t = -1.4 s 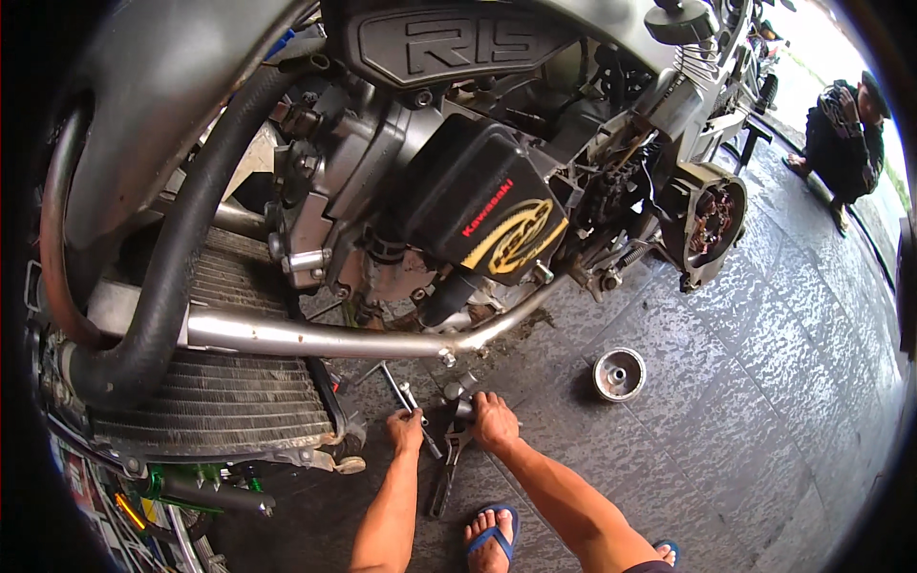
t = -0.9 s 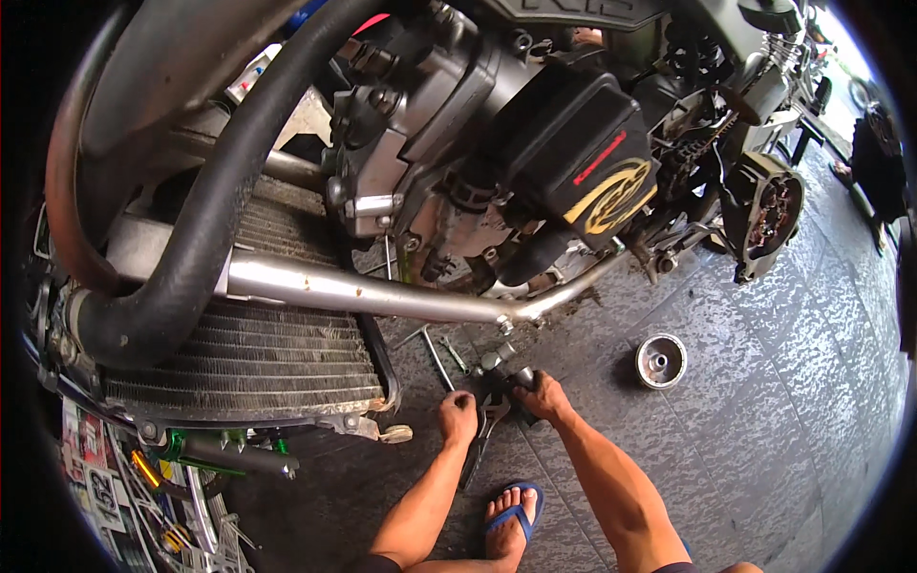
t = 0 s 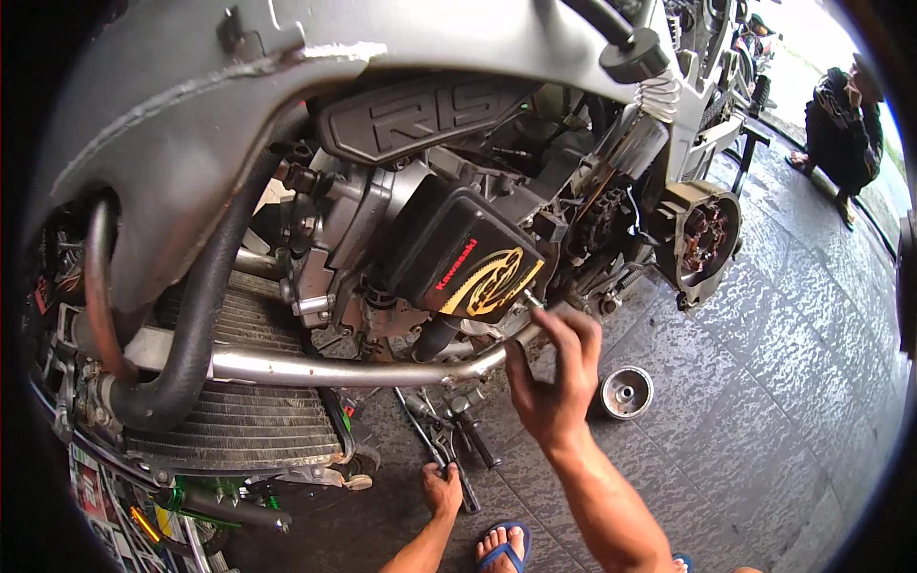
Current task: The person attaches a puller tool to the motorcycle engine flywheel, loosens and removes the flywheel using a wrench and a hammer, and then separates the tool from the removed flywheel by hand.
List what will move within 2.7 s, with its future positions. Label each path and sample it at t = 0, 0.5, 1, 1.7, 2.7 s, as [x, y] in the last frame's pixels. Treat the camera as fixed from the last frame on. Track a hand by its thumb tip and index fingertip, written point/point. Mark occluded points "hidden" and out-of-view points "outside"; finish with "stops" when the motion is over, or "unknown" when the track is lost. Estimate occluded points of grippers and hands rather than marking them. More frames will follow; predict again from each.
left hand: [452, 466]/[437, 469] [447, 471]/[435, 473] [532, 462]/[547, 459] [630, 440]/[644, 431] outside
right hand: [513, 347]/[534, 316] [495, 311]/[496, 292] [574, 462]/[573, 444] [676, 432]/[678, 425] unknown

